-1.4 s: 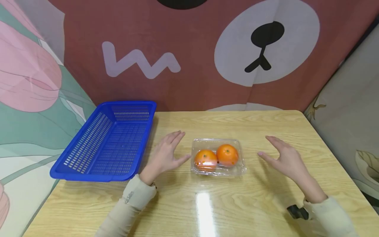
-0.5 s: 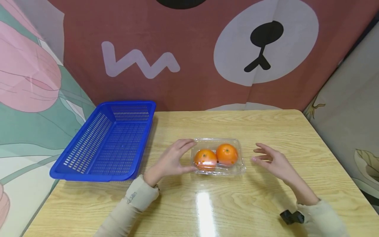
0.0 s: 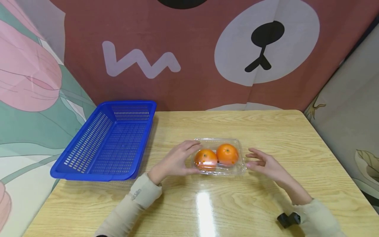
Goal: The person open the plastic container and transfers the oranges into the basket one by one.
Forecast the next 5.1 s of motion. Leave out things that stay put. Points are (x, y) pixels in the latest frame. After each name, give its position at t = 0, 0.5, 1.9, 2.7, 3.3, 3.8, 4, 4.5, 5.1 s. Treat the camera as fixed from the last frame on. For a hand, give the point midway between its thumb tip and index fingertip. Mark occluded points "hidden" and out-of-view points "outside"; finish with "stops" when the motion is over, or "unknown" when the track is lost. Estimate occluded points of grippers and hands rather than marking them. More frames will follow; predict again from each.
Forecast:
left hand: (204, 161) (208, 163) (212, 157) (212, 156) (212, 155) stops
right hand: (250, 157) (244, 162) (239, 157) stops

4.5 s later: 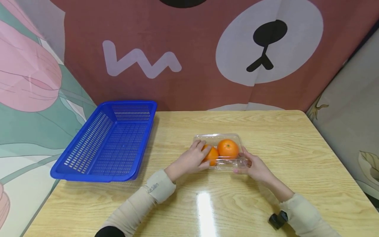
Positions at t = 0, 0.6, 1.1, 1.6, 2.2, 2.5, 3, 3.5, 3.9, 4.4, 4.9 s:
left hand: (212, 154) (213, 154) (212, 153) (213, 153) (211, 157) (210, 156) (207, 152) (206, 147) (205, 143) (201, 138) (198, 131)

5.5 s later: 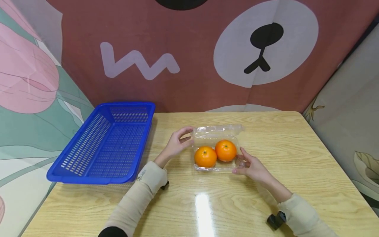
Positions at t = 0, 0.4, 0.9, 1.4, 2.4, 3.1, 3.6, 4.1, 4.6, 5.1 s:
clear plastic clamshell container: (217, 149) (217, 148) (216, 145) (216, 143) (215, 140) (215, 142) stops

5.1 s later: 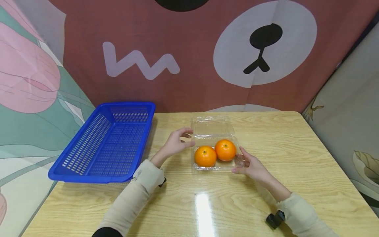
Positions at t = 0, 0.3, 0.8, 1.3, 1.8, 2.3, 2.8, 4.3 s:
orange: (205, 157) (205, 157) (205, 157) (205, 157) (206, 157) (205, 156) (206, 156) (203, 148)
left hand: (196, 137) (199, 141) (202, 146) (206, 150) (207, 154) (208, 155) (208, 155) (206, 145)

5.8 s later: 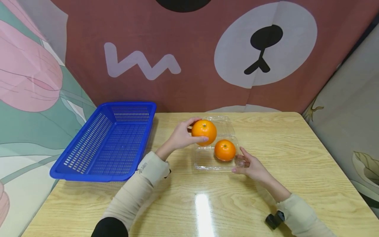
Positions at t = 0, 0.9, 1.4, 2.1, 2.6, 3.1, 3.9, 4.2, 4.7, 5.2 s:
orange: (204, 132) (201, 118) (194, 111) (183, 105) (174, 103) (166, 100) (151, 99) (148, 100) (143, 104) (138, 107)
left hand: (206, 129) (202, 114) (196, 107) (185, 100) (176, 97) (167, 94) (153, 93) (150, 95) (143, 99) (138, 102)

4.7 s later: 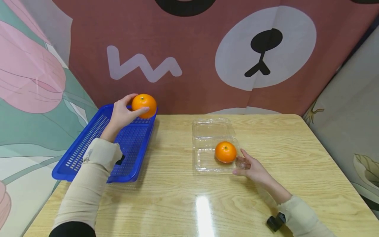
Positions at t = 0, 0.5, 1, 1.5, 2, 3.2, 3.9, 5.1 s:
orange: (144, 106) (139, 109) (137, 111) (136, 111) (136, 114) (138, 120) (138, 125) (139, 128)
left hand: (145, 101) (139, 104) (137, 105) (136, 107) (136, 109) (137, 116) (139, 122) (137, 125)

